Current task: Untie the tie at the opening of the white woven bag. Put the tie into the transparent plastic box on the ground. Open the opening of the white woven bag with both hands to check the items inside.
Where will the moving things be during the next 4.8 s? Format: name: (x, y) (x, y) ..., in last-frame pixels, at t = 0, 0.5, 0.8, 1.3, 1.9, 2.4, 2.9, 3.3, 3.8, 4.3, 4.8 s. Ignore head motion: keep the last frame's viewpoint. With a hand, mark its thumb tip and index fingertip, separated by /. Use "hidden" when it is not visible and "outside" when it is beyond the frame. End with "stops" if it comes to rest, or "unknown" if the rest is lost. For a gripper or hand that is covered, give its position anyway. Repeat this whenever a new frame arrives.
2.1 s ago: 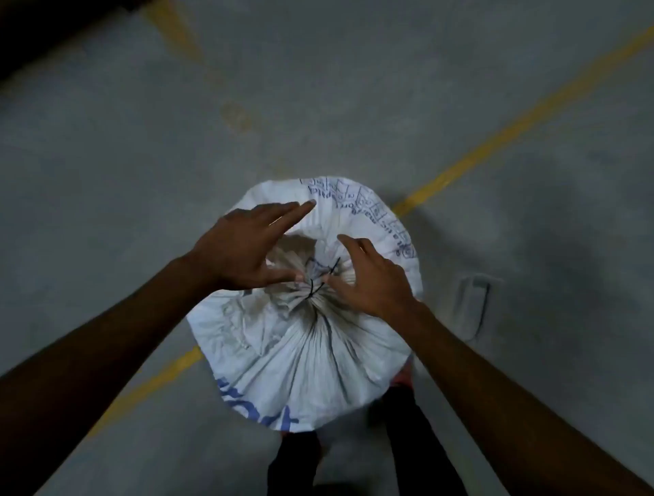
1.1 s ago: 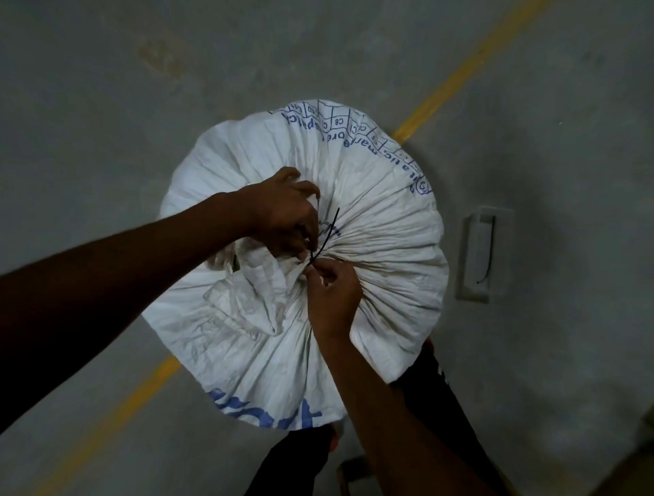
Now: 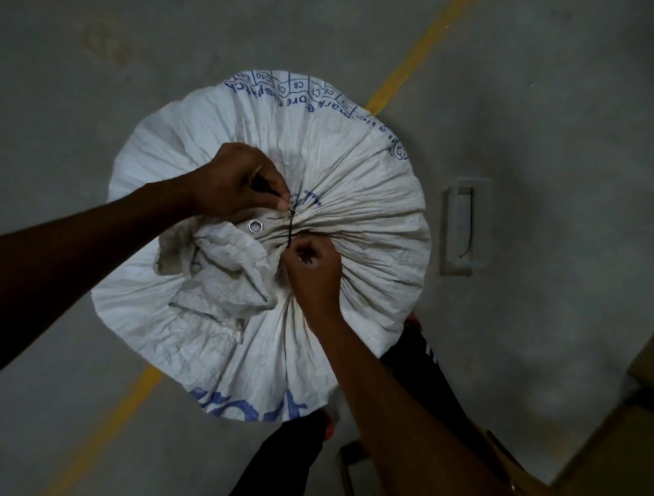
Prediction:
black zip tie: (290, 229) (296, 237) (298, 275) (283, 306) (348, 219) (487, 189) (521, 198) (468, 203) (469, 226) stops
left hand: (290, 205)/(289, 201) (293, 219)/(298, 216) (295, 220)/(296, 219) (298, 226)/(296, 220) (330, 220)/(322, 213) (457, 197)/(443, 193) (510, 216)/(506, 216) (464, 211)/(458, 211) (467, 213)/(463, 196) (560, 57)/outside (244, 121)/outside
right hand: (287, 256)/(289, 252) (297, 257)/(295, 256) (311, 284)/(301, 279) (307, 229)/(305, 229) (369, 216)/(372, 218) (497, 226)/(492, 225) (523, 222)/(522, 223) (475, 224)/(473, 224) (481, 228)/(489, 218) (597, 69)/outside (330, 142)/outside

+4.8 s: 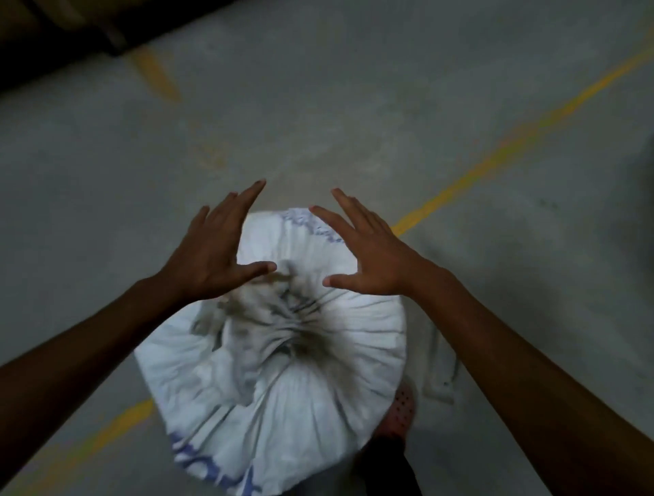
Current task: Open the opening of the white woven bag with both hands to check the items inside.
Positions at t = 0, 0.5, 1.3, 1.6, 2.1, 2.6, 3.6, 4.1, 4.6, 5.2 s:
white woven bag: (274, 350) (307, 327) (304, 324) (306, 321) (300, 321) (293, 323) (290, 329) (284, 330) (282, 329) (292, 325)
left hand: (279, 263)/(258, 180) (225, 343)/(194, 290) (236, 374)/(237, 340) (259, 375)/(257, 332) (284, 363)/(274, 344) (288, 368)/(279, 368) (278, 446)/(290, 398) (272, 438)/(251, 358) (252, 440)/(183, 364) (269, 480)/(239, 421)
right hand: (323, 280)/(317, 206) (242, 357)/(213, 295) (251, 376)/(274, 345) (293, 371)/(277, 331) (322, 361)/(320, 342) (339, 366)/(333, 350) (357, 413)/(323, 367) (349, 417)/(340, 366) (320, 385)/(302, 293) (325, 407)/(291, 348)

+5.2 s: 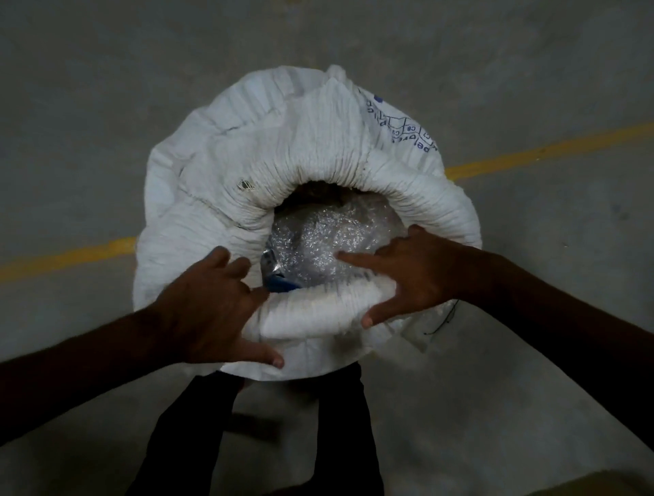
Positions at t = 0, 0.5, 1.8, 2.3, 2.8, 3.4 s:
white woven bag: (305, 225) (310, 223) (308, 196) (295, 213) (294, 216) (303, 196)
left hand: (278, 361)/(254, 294) (250, 327)/(297, 266) (295, 200)/(295, 137) unknown
right hand: (364, 320)/(336, 245) (377, 323)/(358, 269) (363, 181)/(383, 102) (371, 307)/(359, 296) (364, 323)/(390, 322) (347, 182)/(379, 86)

